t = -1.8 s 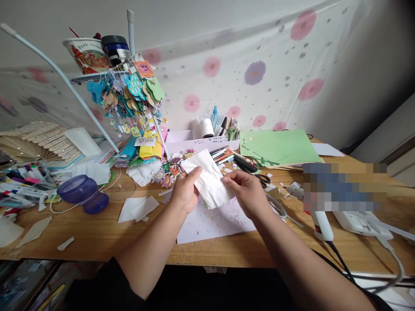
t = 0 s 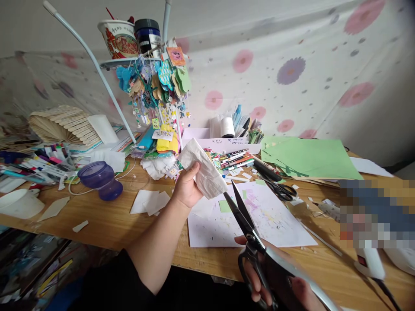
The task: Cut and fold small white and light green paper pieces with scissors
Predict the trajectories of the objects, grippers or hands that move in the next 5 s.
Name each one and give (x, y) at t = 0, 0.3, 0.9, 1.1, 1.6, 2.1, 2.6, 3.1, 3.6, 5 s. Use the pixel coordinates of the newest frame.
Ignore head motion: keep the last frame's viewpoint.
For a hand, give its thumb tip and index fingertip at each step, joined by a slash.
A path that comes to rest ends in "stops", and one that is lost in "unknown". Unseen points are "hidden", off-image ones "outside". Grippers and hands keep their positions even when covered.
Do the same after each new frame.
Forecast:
white tissue paper: (204, 169) (207, 171) (208, 173) (212, 175) (213, 177) (211, 174) (221, 183) (224, 187) (228, 191) (219, 181)
large silver-handled scissors: (258, 247) (258, 244) (257, 246) (256, 241) (255, 242) (259, 247) (256, 241) (257, 237) (258, 231) (266, 203)
left hand: (199, 161)/(200, 158) (204, 165)/(207, 159) (207, 167)/(207, 161) (210, 170)/(212, 166) (213, 172)/(213, 165) (208, 169)/(211, 160) (220, 178)/(222, 166) (225, 184)/(228, 174) (230, 186)/(233, 177) (225, 179)/(220, 173)
right hand: (296, 280)/(236, 237) (292, 274)/(235, 234) (287, 273)/(236, 234) (286, 270)/(237, 232) (284, 269)/(237, 231) (295, 279)/(238, 236) (280, 259)/(236, 227) (280, 262)/(242, 242) (270, 248)/(240, 231) (268, 210)/(269, 199)

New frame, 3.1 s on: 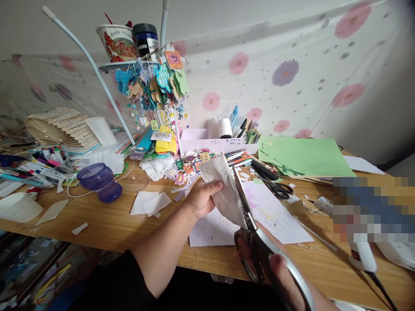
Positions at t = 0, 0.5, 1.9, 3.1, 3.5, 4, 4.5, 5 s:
white tissue paper: (222, 187) (226, 190) (218, 181) (252, 165) (255, 170) (210, 173) (212, 175) (223, 176)
large silver-handled scissors: (254, 233) (255, 228) (263, 201) (283, 215) stops
small light green paper rectangle: (225, 206) (225, 206) (225, 206) (225, 206) (225, 206) (225, 206) (230, 191) (224, 187)
left hand: (223, 183)/(226, 173) (228, 186)/(230, 176) (223, 178)/(218, 173) (240, 154)/(235, 154) (247, 156)/(242, 161) (212, 171)/(210, 168) (211, 174)/(210, 175) (221, 179)/(220, 185)
right hand: (276, 257)/(240, 240) (266, 243)/(238, 228) (266, 208)/(267, 198) (270, 168)/(270, 176) (264, 171)/(265, 178) (232, 204)/(227, 197) (238, 194)/(239, 195) (228, 192)/(230, 184)

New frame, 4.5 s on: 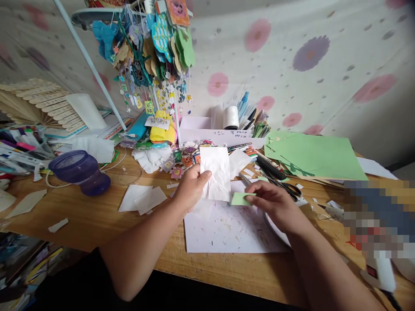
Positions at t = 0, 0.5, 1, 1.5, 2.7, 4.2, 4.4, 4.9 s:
white tissue paper: (215, 173) (228, 174) (232, 176) (243, 175) (239, 188) (232, 182) (227, 175) (211, 164)
large silver-handled scissors: (272, 219) (272, 219) (272, 219) (272, 219) (272, 219) (272, 219) (268, 206) (303, 231)
small light green paper rectangle: (243, 199) (231, 193) (235, 195) (237, 196) hidden hidden hidden hidden
left hand: (214, 172)/(213, 171) (227, 178)/(224, 184) (239, 191)/(237, 178) (243, 194)/(237, 177) (241, 187)/(238, 188) (233, 184)/(230, 180) (229, 180)/(225, 180) (212, 169)/(209, 167)
right hand: (245, 196)/(246, 197) (233, 193)/(236, 184) (241, 188)/(244, 173) (243, 188)/(248, 194) (247, 188)/(238, 181) (265, 183)/(257, 179) (276, 213)/(272, 204) (313, 251)/(288, 224)

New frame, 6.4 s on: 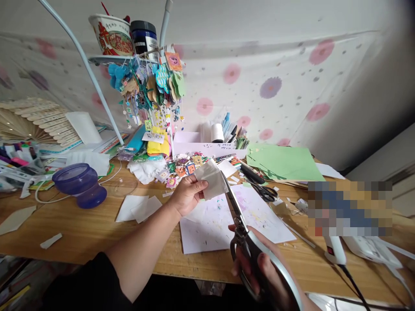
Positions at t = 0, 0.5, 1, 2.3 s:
white tissue paper: (211, 180) (215, 185) (216, 186) (220, 190)
large silver-handled scissors: (245, 237) (245, 232) (242, 230) (263, 223)
left hand: (209, 183)/(210, 177) (212, 189)/(213, 186) (214, 191)/(212, 192) (221, 192)/(221, 190)
right hand: (262, 256)/(229, 228) (279, 258)/(228, 225) (260, 243)/(228, 220) (237, 186)/(230, 189)

